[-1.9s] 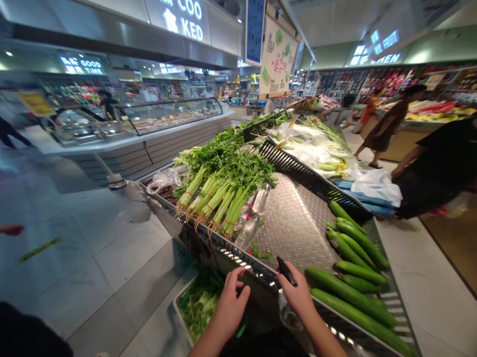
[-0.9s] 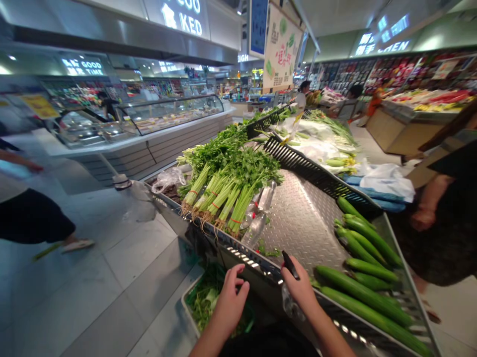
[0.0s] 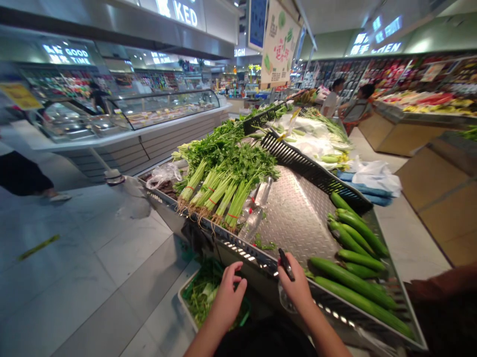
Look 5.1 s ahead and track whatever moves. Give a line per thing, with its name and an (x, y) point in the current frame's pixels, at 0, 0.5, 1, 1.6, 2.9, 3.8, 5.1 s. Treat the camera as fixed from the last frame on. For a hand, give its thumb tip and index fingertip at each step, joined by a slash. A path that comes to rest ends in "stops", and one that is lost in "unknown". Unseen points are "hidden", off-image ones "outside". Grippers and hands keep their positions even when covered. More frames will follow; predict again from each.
clear spray bottle with black trigger head: (287, 288) (285, 285) (285, 289) (304, 293) (298, 336) outside hidden
left hand: (244, 279)/(243, 264) (244, 282)/(244, 267) (245, 281)/(245, 267) (265, 283)/(263, 269) outside outside outside
right hand: (279, 265)/(278, 264) (280, 267)/(277, 258) (278, 270)/(276, 268) (295, 272)/(291, 272) (287, 306)/(279, 293) (171, 355)/(176, 349) unknown

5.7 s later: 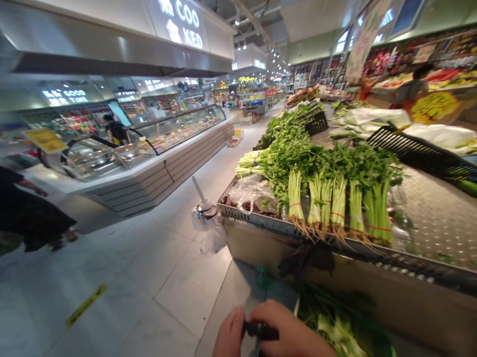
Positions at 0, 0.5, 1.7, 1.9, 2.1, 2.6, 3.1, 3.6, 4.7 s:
clear spray bottle with black trigger head: (258, 335) (250, 256) (261, 244) (270, 245) (282, 244) (311, 259) (323, 266) (332, 269) (287, 243)
left hand: (243, 303)/(243, 326) (238, 234)/(241, 253) (237, 219)/(238, 233) (243, 218)/(243, 233) (253, 219)/(253, 233) (276, 233)/(275, 244) (284, 236)/(281, 248) (283, 236)/(281, 246) (249, 215)/(250, 227)
right hand: (268, 345)/(254, 337) (255, 256)/(248, 251) (263, 234)/(265, 231) (272, 233)/(273, 233) (284, 232)/(285, 232) (309, 242)/(311, 249) (321, 247)/(324, 256) (330, 249)/(333, 257) (289, 233)/(289, 235)

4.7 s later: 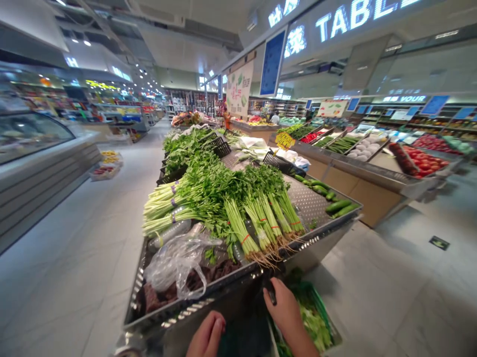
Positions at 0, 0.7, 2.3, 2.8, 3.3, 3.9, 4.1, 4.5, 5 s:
clear spray bottle with black trigger head: (272, 303) (250, 337) (305, 293) (309, 291) (312, 298) (326, 269) (321, 258) (310, 235) (315, 247)
left hand: (222, 317)/(225, 330) (236, 351)/(241, 329) unknown
right hand: (268, 288)/(267, 288) (258, 291)/(251, 291) (295, 271)/(292, 269) (301, 270)/(298, 270) (300, 280)/(297, 284) (316, 248)/(316, 256) (312, 238)/(312, 245) (303, 220)/(303, 227) (305, 230)/(306, 238)

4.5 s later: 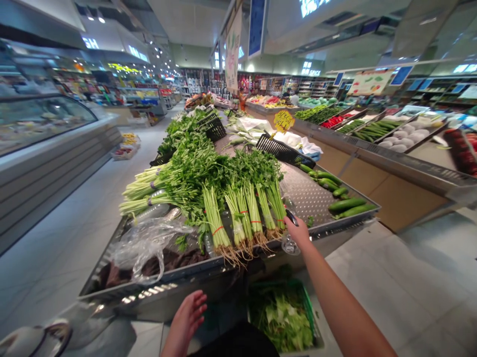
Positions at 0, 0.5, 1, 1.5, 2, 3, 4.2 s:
clear spray bottle with black trigger head: (291, 236) (295, 249) (296, 247) (296, 225) (285, 220) (220, 237) outside
left hand: (194, 293)/(199, 292) (192, 289)/(197, 286) (196, 286)/(201, 284) (192, 292)/(197, 290) (190, 298)/(195, 296) (162, 301)/(173, 300) outside
right hand: (285, 217)/(285, 225) (288, 229)/(288, 238) (289, 225)/(289, 234) (291, 206)/(288, 211) (278, 199)/(277, 207) (218, 212)/(217, 220) (116, 313)/(123, 325)

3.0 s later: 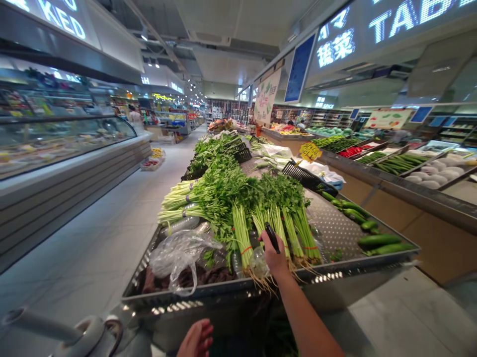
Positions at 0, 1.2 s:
clear spray bottle with black trigger head: (264, 256) outside
left hand: (199, 315)/(205, 318) outside
right hand: (262, 231)/(259, 238) (170, 316)/(173, 332)

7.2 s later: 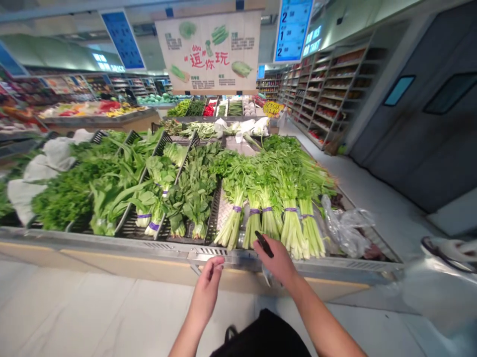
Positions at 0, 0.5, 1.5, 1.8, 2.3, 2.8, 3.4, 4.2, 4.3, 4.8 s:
clear spray bottle with black trigger head: (269, 264) (264, 277) (227, 286) (224, 271) (201, 259) (202, 250) (200, 234) (141, 247) (138, 246) (114, 255)
left hand: (222, 263)/(223, 261) (215, 271)/(220, 269) (204, 273)/(209, 269) (188, 282)/(193, 277) (159, 297)/(166, 292) (173, 266)/(178, 264) (176, 247)/(179, 248) (112, 244)/(122, 243) (109, 246)/(119, 246) (87, 257)/(100, 255)
right hand: (257, 241)/(261, 252) (259, 250)/(260, 258) (217, 259)/(220, 269) (217, 244)/(220, 254) (193, 235)/(198, 242) (193, 231)/(197, 240) (189, 225)/(190, 230) (136, 240)/(140, 244) (134, 240)/(139, 243) (109, 249)/(112, 254)

